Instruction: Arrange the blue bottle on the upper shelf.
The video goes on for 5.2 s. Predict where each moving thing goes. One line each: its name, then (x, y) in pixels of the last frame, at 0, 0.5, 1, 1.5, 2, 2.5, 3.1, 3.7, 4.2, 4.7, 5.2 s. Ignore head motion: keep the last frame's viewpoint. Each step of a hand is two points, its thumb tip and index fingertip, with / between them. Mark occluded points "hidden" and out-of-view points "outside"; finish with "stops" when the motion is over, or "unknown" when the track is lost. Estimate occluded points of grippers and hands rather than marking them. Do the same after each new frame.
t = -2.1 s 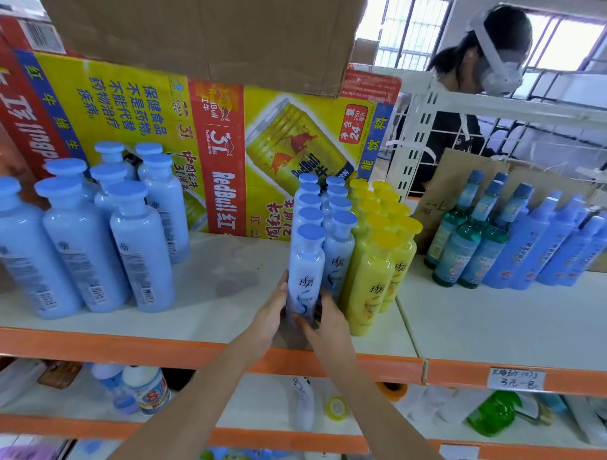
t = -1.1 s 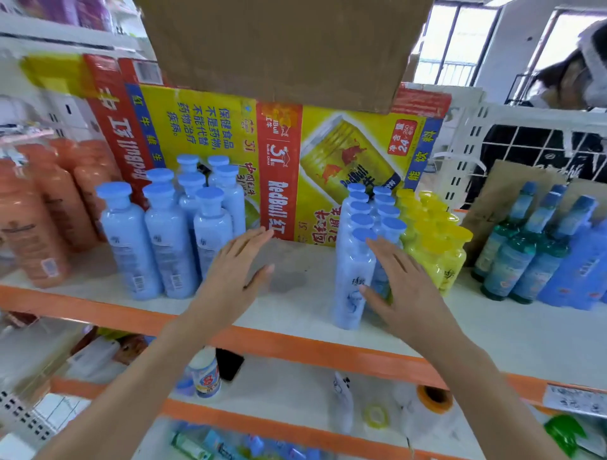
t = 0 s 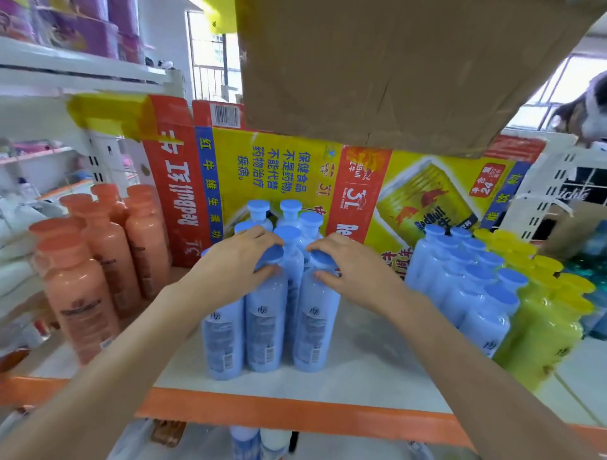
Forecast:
tall light blue shampoo bottle: (316, 313) (330, 318) (394, 296) (401, 267) stops
tall light blue shampoo bottle: (266, 313) (276, 316) (346, 297) (367, 263) stops
left hand: (280, 263)/(285, 238) (301, 271)/(308, 245) (370, 252)/(375, 229) (388, 229)/(385, 208) (388, 228)/(386, 212) (389, 228)/(383, 211) (381, 224)/(386, 208) (389, 254)/(366, 228) (389, 252)/(369, 231) (386, 259)/(364, 231) (382, 262)/(367, 238)
right hand: (311, 269)/(302, 242) (334, 275)/(324, 253) (397, 257)/(387, 240) (404, 236)/(396, 221) (400, 233)/(391, 217) (405, 231)/(393, 214) (401, 224)/(404, 214) (410, 233)/(396, 214) (400, 231)/(397, 213) (403, 230)/(398, 213) (406, 233)/(394, 214)

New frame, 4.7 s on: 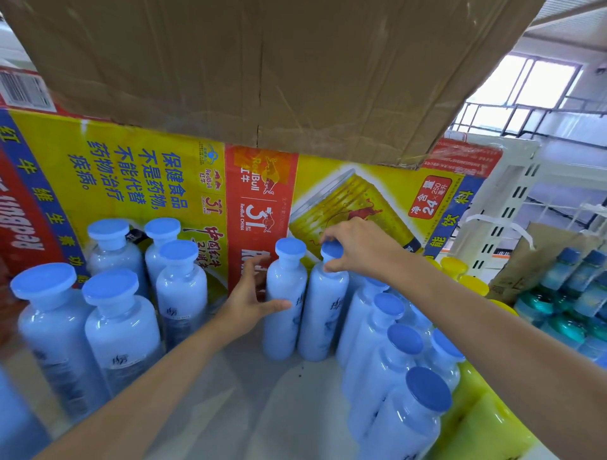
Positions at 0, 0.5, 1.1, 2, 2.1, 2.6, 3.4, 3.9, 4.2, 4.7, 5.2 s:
tall light blue shampoo bottle: (285, 300) (285, 298) (286, 295) (286, 296) (285, 297) (285, 300) (289, 294) (290, 290) (290, 290) (290, 290) (294, 275)
left hand: (295, 305)/(277, 260) (297, 303)/(280, 269) (297, 304)/(282, 270) (298, 269)/(284, 225) (302, 260)/(298, 221) (307, 251)/(303, 228) (308, 247)/(300, 228) (299, 291)/(284, 255) (300, 291)/(282, 260) (289, 304)/(281, 265) (226, 293)/(228, 252)
right hand: (321, 263)/(319, 238) (325, 267)/(312, 239) (324, 264)/(316, 234) (326, 263)/(316, 233) (324, 265)/(314, 235) (325, 268)/(316, 239) (326, 257)/(316, 226) (326, 256)/(318, 226) (329, 252)/(318, 226) (333, 272)/(322, 232) (298, 278)/(278, 227)

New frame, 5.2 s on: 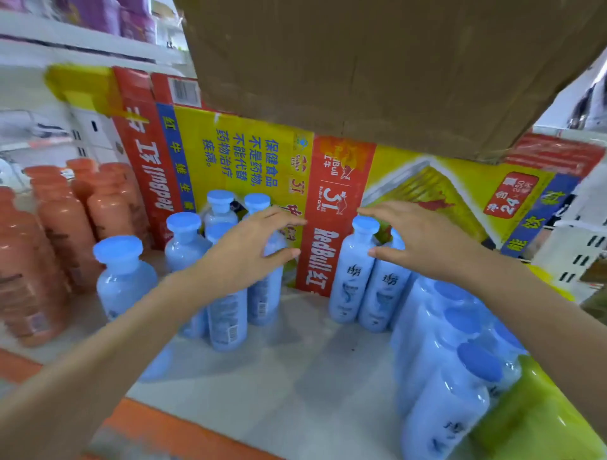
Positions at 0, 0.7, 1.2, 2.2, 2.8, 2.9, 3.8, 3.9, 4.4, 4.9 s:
tall light blue shampoo bottle: (131, 299) (77, 306) (80, 311) (232, 314) (315, 294) (320, 295) (329, 292) (330, 294) (333, 304) (331, 298)
tall light blue shampoo bottle: (227, 304) (211, 290) (208, 293) (328, 333) (371, 304) (371, 305) (372, 306) (372, 307) stops
left hand: (303, 248)/(307, 219) (129, 253)/(158, 235) (136, 267)/(160, 237) (273, 264)/(295, 244) (343, 253)/(360, 235) (346, 257)/(363, 240) (344, 256)/(340, 237) (342, 256)/(342, 240) (338, 251)/(347, 239) (351, 258)/(345, 240)
right hand: (363, 248)/(350, 203) (199, 249)/(202, 219) (210, 246)/(210, 232) (335, 280)/(332, 261) (375, 266)/(368, 247) (375, 269)/(368, 249) (371, 266)/(366, 245) (371, 263)/(364, 243) (374, 270)/(359, 253) (368, 264)/(372, 246)

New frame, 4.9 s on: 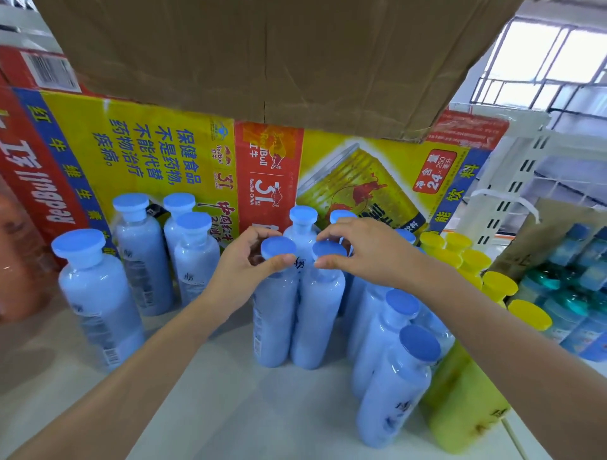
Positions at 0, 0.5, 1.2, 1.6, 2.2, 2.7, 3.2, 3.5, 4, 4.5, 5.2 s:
tall light blue shampoo bottle: (275, 304) (276, 305) (279, 303) (276, 305) (277, 310) (291, 293) (295, 289) stops
tall light blue shampoo bottle: (318, 306) (321, 306) (323, 308) (322, 308) (324, 313) (337, 290) stops
left hand: (293, 255)/(284, 237) (284, 251)/(297, 238) (289, 250)/(299, 236) (303, 257)/(297, 232) (303, 260)/(304, 230) (313, 245)/(313, 216) (314, 248)/(319, 219) (312, 265)/(304, 235) (313, 284)/(303, 240) (313, 281)/(300, 245) (312, 294)/(292, 245)
right hand: (311, 259)/(313, 238) (321, 263)/(304, 242) (325, 266)/(307, 244) (315, 264)/(307, 239) (327, 271)/(314, 244) (340, 246)/(329, 222) (340, 251)/(329, 233) (335, 257)/(330, 231) stops

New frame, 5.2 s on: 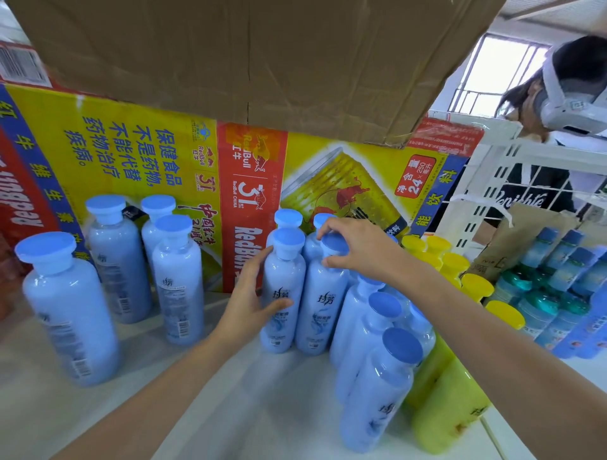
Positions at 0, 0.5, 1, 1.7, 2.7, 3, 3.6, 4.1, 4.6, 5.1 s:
tall light blue shampoo bottle: (282, 292) (284, 292) (275, 260) stops
tall light blue shampoo bottle: (322, 295) (322, 295) (333, 268) stops
tall light blue shampoo bottle: (69, 309) (69, 309) (69, 309) outside outside (80, 329) (206, 328) (223, 337) (229, 356) (223, 363)
tall light blue shampoo bottle: (178, 280) (178, 280) (178, 280) (149, 287) (155, 318) (233, 344) (285, 345) (299, 343) (289, 346) (286, 344)
left hand: (296, 298)/(276, 249) (293, 315)/(277, 277) (273, 304)/(262, 259) (71, 258)/(93, 237) (103, 261)/(91, 229) (184, 273)/(178, 238) (264, 289)/(263, 253) (272, 338)/(238, 278) (252, 359)/(228, 307) (254, 376)/(226, 311)
right hand: (319, 261)/(316, 238) (318, 259)/(316, 235) (311, 256)/(309, 218) (146, 245)/(141, 199) (169, 262)/(177, 241) (253, 289)/(245, 266) (295, 295)/(294, 267) (263, 338)/(332, 280) (275, 356)/(310, 306) (257, 363)/(297, 309)

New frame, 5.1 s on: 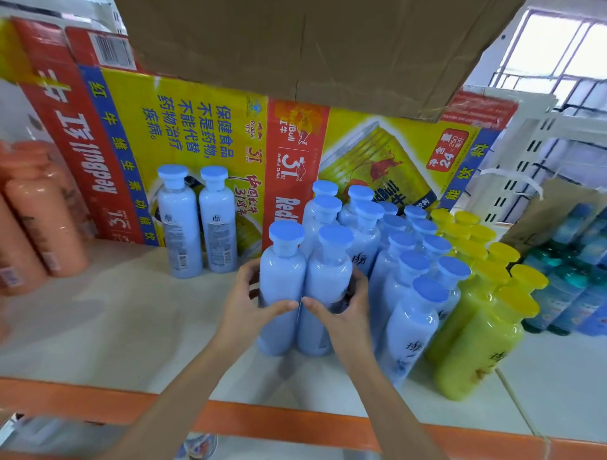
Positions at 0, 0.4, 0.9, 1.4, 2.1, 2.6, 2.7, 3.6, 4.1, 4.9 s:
tall light blue shampoo bottle: (281, 288) (274, 281) (275, 280) (274, 279) (273, 282) (273, 283) (273, 284) (274, 287) (307, 281) (319, 279)
tall light blue shampoo bottle: (325, 290) (320, 287) (320, 287) (317, 288) (317, 288) (318, 288) (319, 288) (319, 292) (349, 288) (360, 284)
left hand: (301, 310)/(274, 262) (276, 290)/(273, 260) (280, 297)/(274, 264) (279, 305)/(271, 269) (282, 313)/(272, 271) (282, 276)/(282, 234) (283, 277)/(282, 235) (292, 242)/(300, 219) (325, 238)/(328, 212) (335, 248)/(340, 215)
right hand: (301, 302)/(334, 264) (311, 296)/(326, 265) (305, 298)/(334, 265) (297, 309)/(324, 271) (301, 310)/(323, 266) (315, 308)/(324, 262) (313, 307)/(326, 255) (321, 248)/(315, 223) (353, 248)/(347, 222) (364, 244)/(359, 220)

